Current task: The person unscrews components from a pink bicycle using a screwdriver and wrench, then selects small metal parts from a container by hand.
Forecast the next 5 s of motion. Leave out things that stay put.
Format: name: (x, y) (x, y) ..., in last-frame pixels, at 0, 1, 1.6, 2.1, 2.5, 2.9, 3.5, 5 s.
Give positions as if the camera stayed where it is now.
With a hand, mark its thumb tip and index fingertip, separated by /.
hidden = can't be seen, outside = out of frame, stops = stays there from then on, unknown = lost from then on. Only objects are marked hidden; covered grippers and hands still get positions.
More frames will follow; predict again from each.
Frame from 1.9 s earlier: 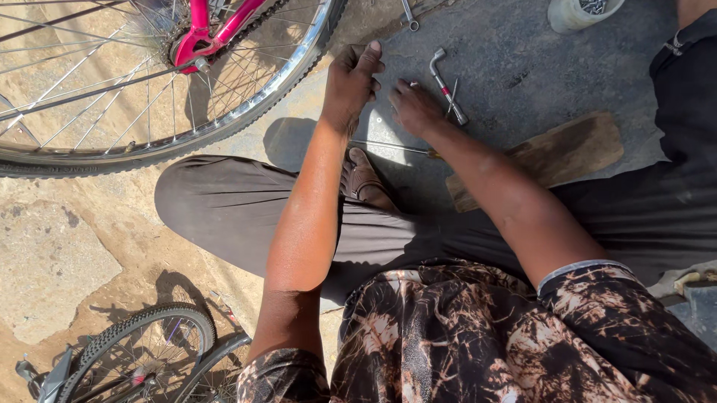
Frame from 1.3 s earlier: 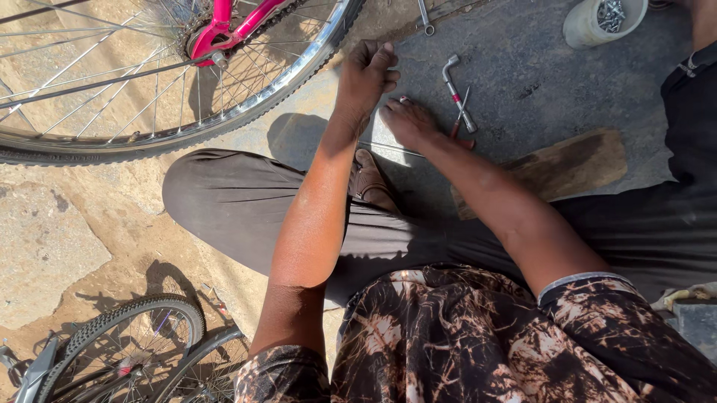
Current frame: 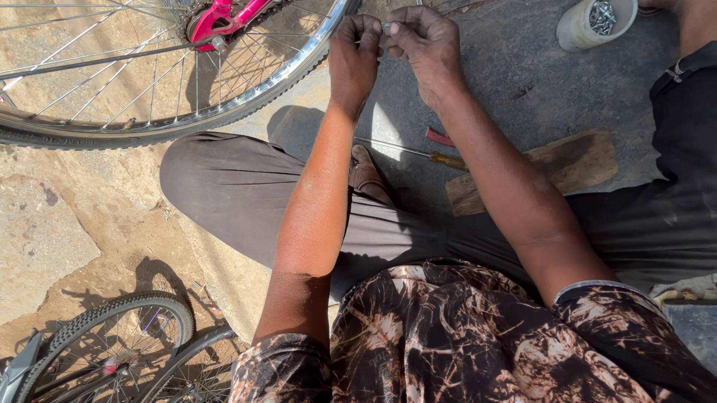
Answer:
small metal bolt with nut: (388, 28) (390, 25) (373, 43) (376, 43) (375, 48) hidden hidden (390, 26)
left hand: (378, 23)/(379, 31) (354, 8)/(372, 5) (342, 6)/outside (347, 9)/outside (338, 8)/(367, 4) (348, 7)/(370, 2) (389, 13)/outside (388, 34)/outside
right hand: (391, 25)/(391, 22) (392, 26)/(394, 23) (377, 48)/(381, 40) (379, 44)/(382, 37) (382, 45)/(385, 36) (381, 47)/(380, 39) (392, 32)/(385, 41) (400, 25)/(397, 23)

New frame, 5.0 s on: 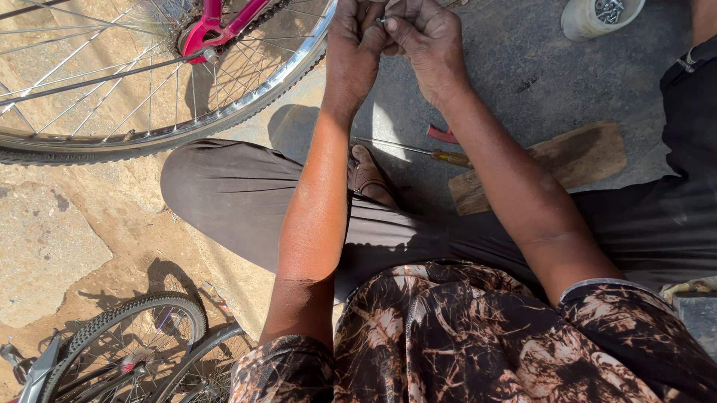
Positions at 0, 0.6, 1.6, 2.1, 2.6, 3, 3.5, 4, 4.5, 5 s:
white plastic cup of screws: (600, 13) (600, 13) (600, 13) (600, 13) (602, 38) (590, 41) (564, 35) (539, 31) (528, 39) (532, 33)
small metal bolt with nut: (381, 21) (395, 24) (443, 3) (537, 87) stops
thin white cigarette: hidden hidden hidden (587, 76) (604, 87) (601, 82) hidden hidden hidden hidden
left hand: (380, 30)/outside (389, 31)/outside (421, 51)/(395, 0) (437, 60)/(419, 28) (438, 66)/(421, 33) (440, 68)/(426, 35) (436, 69)/(425, 35) (438, 73)/(428, 37) (435, 76)/(427, 40) (433, 78)/(424, 43)
right hand: (391, 20)/(388, 18) (414, 7)/(399, 32) (439, 3)/(428, 21) (541, 57)/(577, 47) (563, 68)/(576, 61) (560, 71)/(573, 64) (531, 62)/(546, 60) (512, 63)/(530, 54) (507, 69)/(521, 61) (507, 61)/(526, 53)

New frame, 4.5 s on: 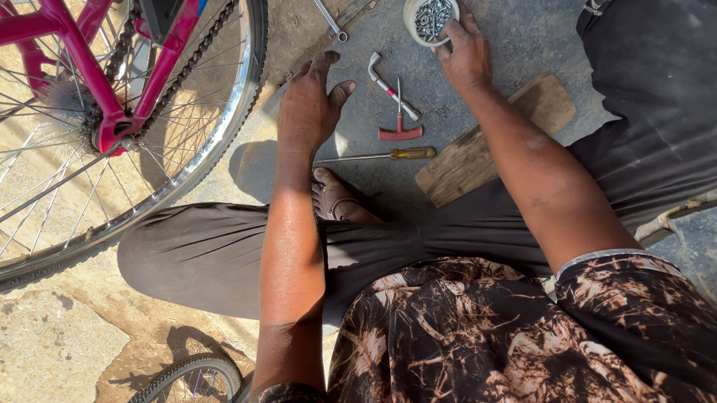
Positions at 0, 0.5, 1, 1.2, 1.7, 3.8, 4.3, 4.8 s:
left hand: (354, 88)/(333, 57) (353, 91)/(333, 60) (353, 94)/(334, 64) (354, 94)/(334, 63) (359, 96)/(341, 63) (364, 99)/(345, 66) stops
right hand: (435, 46)/(445, 34) (432, 38)/(446, 25) (443, 35)/outside (450, 31)/(467, 0) (429, 36)/outside (453, 17)/(460, 15) unknown

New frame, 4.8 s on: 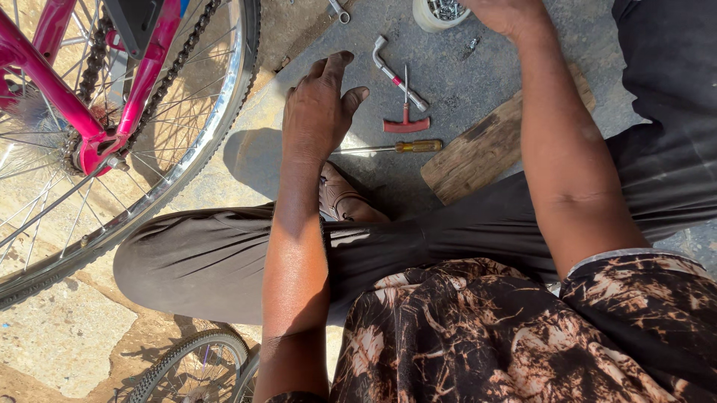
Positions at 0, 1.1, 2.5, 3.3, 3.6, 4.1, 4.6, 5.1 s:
white plastic cup of screws: (440, 11) (336, 79) (330, 55) (333, 53) (327, 54) (341, 72) (331, 63) (320, 65)
left hand: (366, 94)/(346, 57) (266, 55)/(301, 40) (261, 56)/(281, 41) (267, 52)/(282, 42) (253, 58)/(283, 44) (275, 53)/(316, 57) (264, 57)/(307, 42) (262, 57)/(296, 42)
right hand: (454, 17)/outside (330, 121)/(320, 58) (358, 50)/(326, 50) (340, 57)/(326, 47) (333, 59)/(334, 58) (351, 135)/(308, 47) (333, 128)/(327, 37) (321, 122)/(305, 53)

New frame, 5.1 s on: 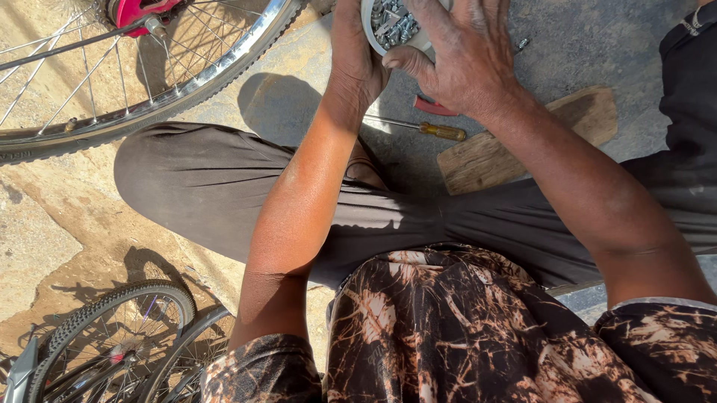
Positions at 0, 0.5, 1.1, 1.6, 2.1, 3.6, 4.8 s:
right hand: (396, 73)/outside (402, 17)/outside (416, 26)/(419, 9) (426, 12)/(422, 5) (424, 7)/(429, 3) (418, 34)/(408, 2) (407, 40)/(420, 26)

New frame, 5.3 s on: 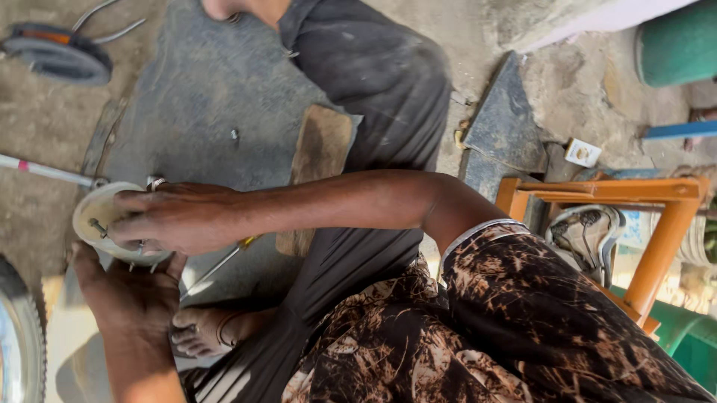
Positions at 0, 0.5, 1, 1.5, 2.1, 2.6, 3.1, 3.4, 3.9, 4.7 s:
white plastic cup of screws: (117, 222) (207, 98) stops
small silver screw: hidden hidden hidden (88, 244) (62, 256) (66, 264) (85, 254) (76, 251) outside outside
left hand: (77, 246)/(124, 214) (102, 230)/(134, 224) (113, 243)/(116, 241) (109, 239)/(98, 236) (78, 240)/(68, 245) (77, 240)/(67, 247) (98, 251)/(82, 248) (81, 264)/(72, 262) outside outside
right hand: (151, 252)/(122, 239) (201, 134)/(182, 117) (113, 247)/(102, 238) (87, 249)/(64, 233) (86, 242)/(81, 246) (83, 252)/(79, 245) (88, 247)/(87, 238) (81, 245)/(76, 238) outside outside

